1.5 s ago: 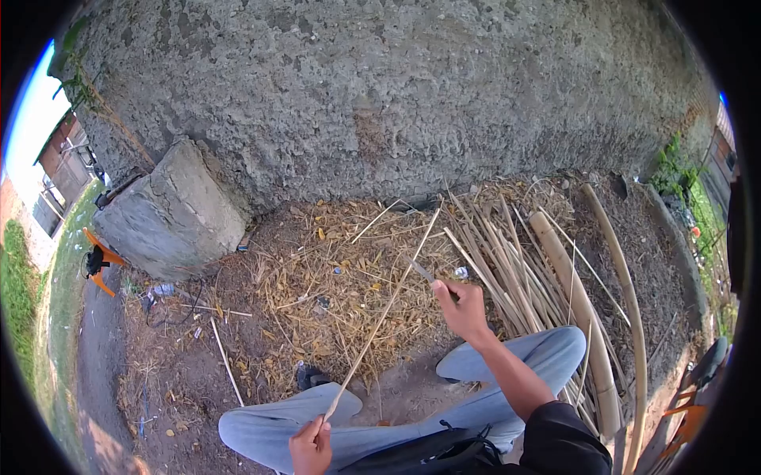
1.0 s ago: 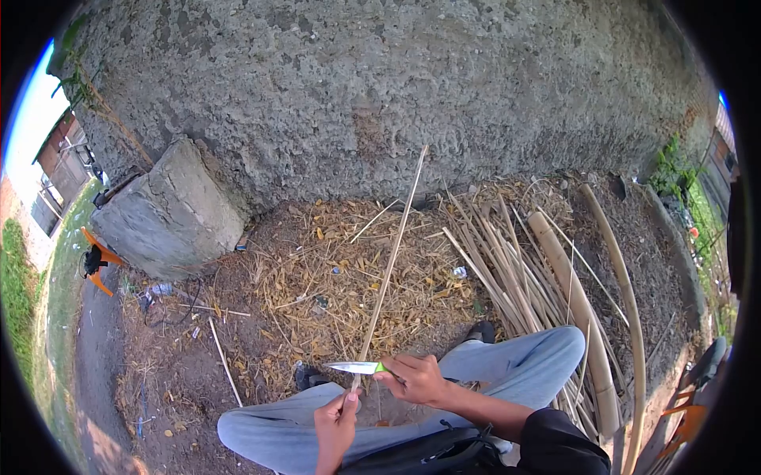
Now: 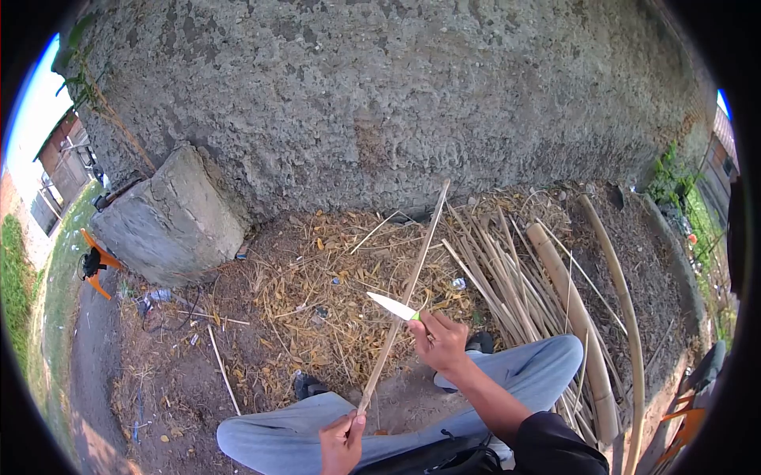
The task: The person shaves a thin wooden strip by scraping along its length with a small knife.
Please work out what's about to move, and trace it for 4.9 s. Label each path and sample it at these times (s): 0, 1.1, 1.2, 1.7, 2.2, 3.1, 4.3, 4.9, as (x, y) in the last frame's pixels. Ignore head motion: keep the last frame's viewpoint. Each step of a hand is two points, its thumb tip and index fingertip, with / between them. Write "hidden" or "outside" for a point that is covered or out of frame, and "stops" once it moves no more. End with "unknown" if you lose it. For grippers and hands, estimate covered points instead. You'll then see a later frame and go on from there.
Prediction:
thin pale wooden strip: (405, 298) (386, 351) (384, 353) (343, 337) (343, 343) (354, 344) (376, 316) (384, 338)
small green-handled knife: (404, 312) (442, 250) (449, 255) (412, 340) (439, 299) (404, 288) (384, 329) (432, 285)
left hand: (362, 419)/(361, 423) (320, 449)/(317, 457) (318, 448)/(316, 457) (302, 446)/(303, 459) (302, 445)/(306, 454) (307, 447)/(312, 454) (336, 441)/(335, 434) (331, 454)/(329, 447)
right hand: (413, 323)/(417, 318) (451, 259)/(452, 263) (455, 256)/(446, 265) (418, 314)/(408, 335) (435, 310)/(439, 293) (404, 305)/(411, 296) (396, 340)/(402, 329) (440, 294)/(446, 289)

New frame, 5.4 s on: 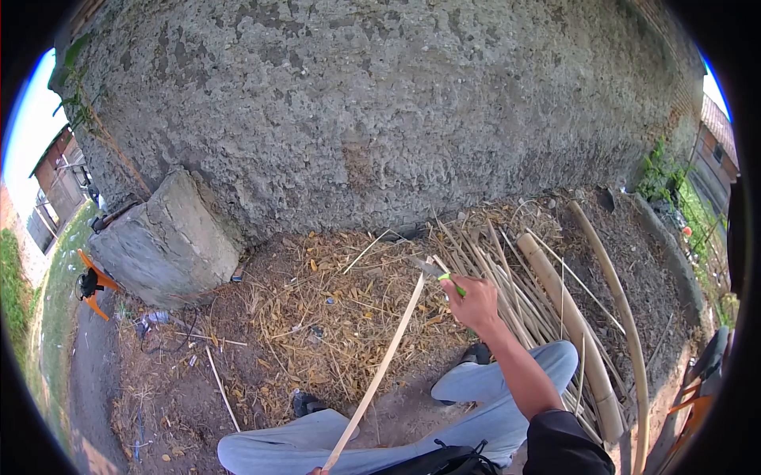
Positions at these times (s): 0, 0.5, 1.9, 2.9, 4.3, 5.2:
thin pale wooden strip: (383, 368) (368, 362) (260, 427) (215, 221) (414, 286) (416, 293)
small green-handled knife: (440, 275) (447, 273) (440, 354) (397, 380) (389, 357) (383, 377)
left hand: outside/(321, 468) (305, 465)/(304, 458) (215, 438)/(213, 439) (262, 369)/(226, 359) (360, 424)/(364, 426) (350, 428)/(348, 426)
right hand: (444, 282)/(450, 277) (455, 275)/(445, 299) (443, 358)/(443, 353) (387, 377)/(379, 368) (386, 377)/(393, 383) (384, 383)/(384, 380)

